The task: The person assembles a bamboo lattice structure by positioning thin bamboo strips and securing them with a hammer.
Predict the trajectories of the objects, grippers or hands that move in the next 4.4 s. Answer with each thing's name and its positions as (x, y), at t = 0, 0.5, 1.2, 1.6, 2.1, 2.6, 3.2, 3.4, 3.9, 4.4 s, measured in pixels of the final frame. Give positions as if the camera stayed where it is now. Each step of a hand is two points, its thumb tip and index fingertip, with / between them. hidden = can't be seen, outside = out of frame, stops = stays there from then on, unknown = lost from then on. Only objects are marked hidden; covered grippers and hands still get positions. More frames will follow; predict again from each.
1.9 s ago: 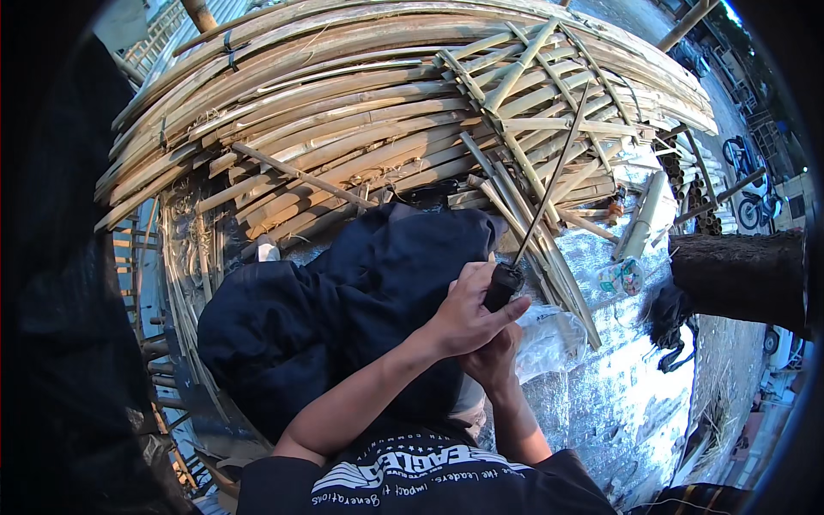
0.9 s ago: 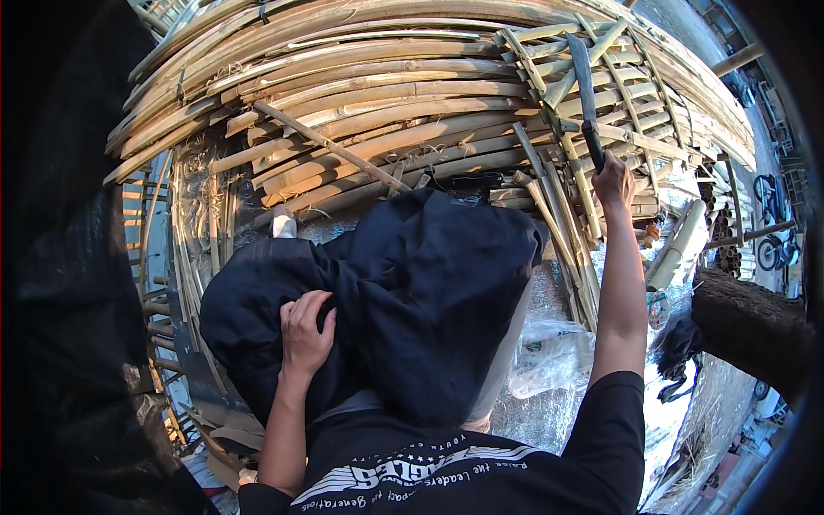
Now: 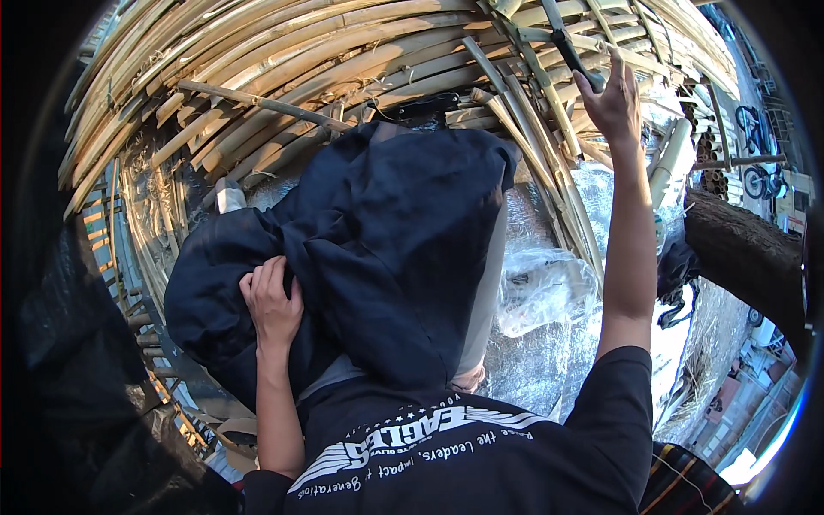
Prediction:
black claw hammer: (420, 107) (420, 107) (420, 107) (420, 107) (420, 107) (420, 107) (426, 97) (451, 91) (468, 51) (544, 55)
small metal nail: hidden hidden hidden (561, 269) (454, 277) (329, 250) (301, 282) (297, 216) (293, 111) (286, 115)
left hand: (293, 279)/(283, 258) (289, 278)/(281, 255) (289, 278)/(279, 255) (305, 261)/(297, 236) (444, 284)/(446, 270) (322, 248)/(323, 237) (294, 283)/(293, 275) (286, 221)/(291, 210) (289, 114)/(288, 107) (288, 118)/(284, 113)
right hand: (579, 72)/(609, 51) (558, 293)/(558, 284) (561, 288)/(562, 286) (556, 272)/(567, 267) (447, 285)/(474, 263) (435, 100)/(439, 80) (447, 87)/(441, 78) (479, 93)/(472, 80) (463, 83)/(472, 73) (553, 61)/(541, 56)

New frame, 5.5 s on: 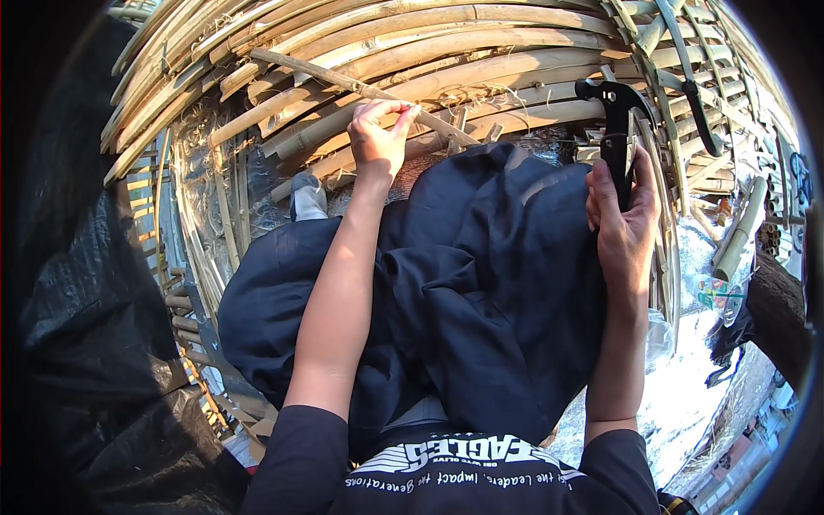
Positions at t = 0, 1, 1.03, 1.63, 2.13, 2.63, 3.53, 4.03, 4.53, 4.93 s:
black claw hammer: (617, 135) (460, 110) (457, 111) (459, 111) (462, 114) (470, 105) (463, 121) (465, 122) (464, 123) (469, 112)
left hand: (413, 108)/(405, 107) (423, 117)/(414, 116) (423, 117)/(414, 116) (425, 118)/(417, 114) (426, 117)/(417, 116) (432, 115)/(418, 107) (425, 121)/(417, 118) (426, 120)/(418, 118) (425, 117)/(415, 118) (433, 114)/(415, 114)
right hand: (595, 163)/(606, 145) (485, 133)/(470, 100) (484, 134)/(468, 101) (478, 136)/(468, 100) (477, 141)/(465, 106) (488, 128)/(480, 96) (488, 145)/(475, 109) (485, 145)/(475, 111) (483, 142)/(472, 108) (485, 136)/(475, 100)

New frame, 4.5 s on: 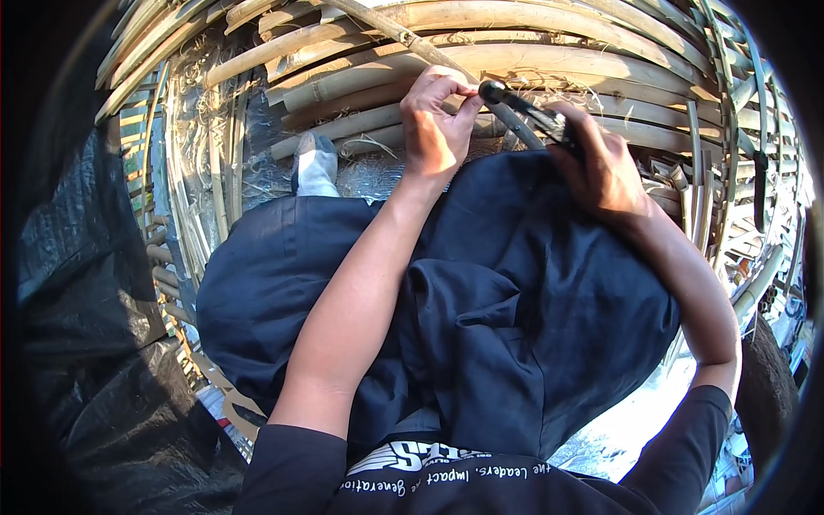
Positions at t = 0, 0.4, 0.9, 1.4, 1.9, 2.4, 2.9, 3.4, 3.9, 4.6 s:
black claw hammer: (559, 130) (567, 118) (560, 120) (561, 123) (552, 125) (557, 126) (563, 135) (576, 138) (550, 124) (557, 123)

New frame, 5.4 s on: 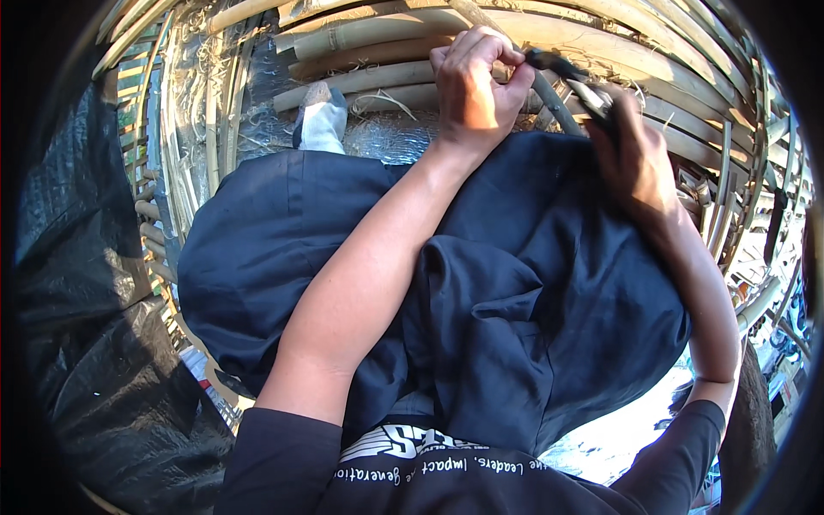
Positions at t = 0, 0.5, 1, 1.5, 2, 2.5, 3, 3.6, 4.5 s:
black claw hammer: (599, 111) (599, 112) (618, 119) (619, 108) (620, 104) (612, 106) (593, 115) (604, 127) (620, 111)
right hand: (590, 129)/(602, 96) (589, 138)/(604, 101) (601, 134)/(615, 97) (609, 125)/(617, 94) (609, 123)/(615, 93) (604, 127)/(608, 93) (585, 133)/(591, 95) (585, 136)/(600, 103) (597, 126)/(612, 94)

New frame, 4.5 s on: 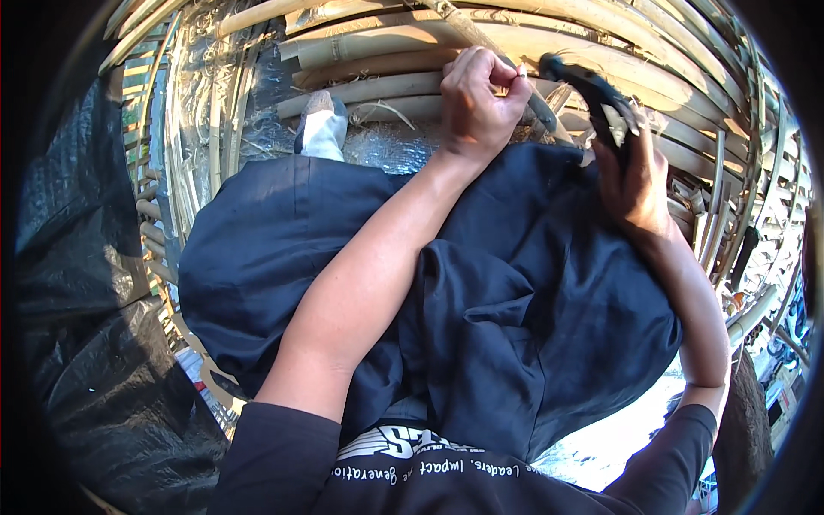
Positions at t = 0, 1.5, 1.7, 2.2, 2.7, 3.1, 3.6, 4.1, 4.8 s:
black claw hammer: (610, 121) (602, 123) (590, 123) (614, 131) (584, 119) (643, 106) (627, 113) (617, 114) (590, 123)
left hand: (521, 75)/(502, 76) (524, 76)/(504, 78) (525, 81)/(504, 83) (523, 75)/(504, 79) (524, 77)/(505, 80) (529, 92)/(507, 75) (526, 75)/(513, 68) (515, 70)/(508, 61) (518, 74)/(502, 60)
right hand: (588, 136)/(602, 105) (584, 146)/(595, 112) (583, 147)/(597, 108) (583, 141)/(597, 109) (580, 140)/(591, 111) (623, 125)/(637, 110) (612, 129)/(623, 103) (607, 130)/(616, 103) (580, 140)/(592, 106)

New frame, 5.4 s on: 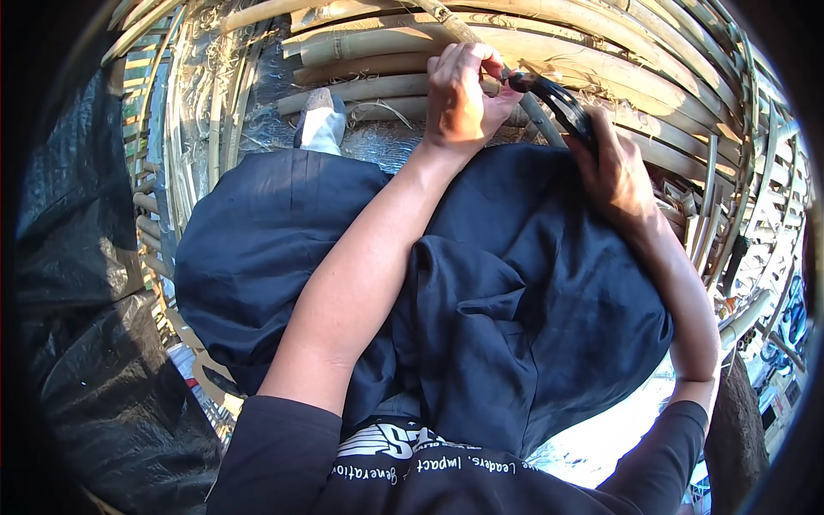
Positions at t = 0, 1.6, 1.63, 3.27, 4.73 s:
black claw hammer: (577, 122) (607, 133) (618, 130) (755, 276) (657, 455)
left hand: (509, 79)/(495, 61) (520, 77)/(495, 64) (523, 76)/(498, 63) (428, 269)/(454, 235) (480, 155)/(461, 141)
right hand: (576, 141)/(587, 110) (569, 145)/(579, 113) (568, 144)/(578, 112) (729, 290)/(731, 267) (625, 486)/(629, 449)

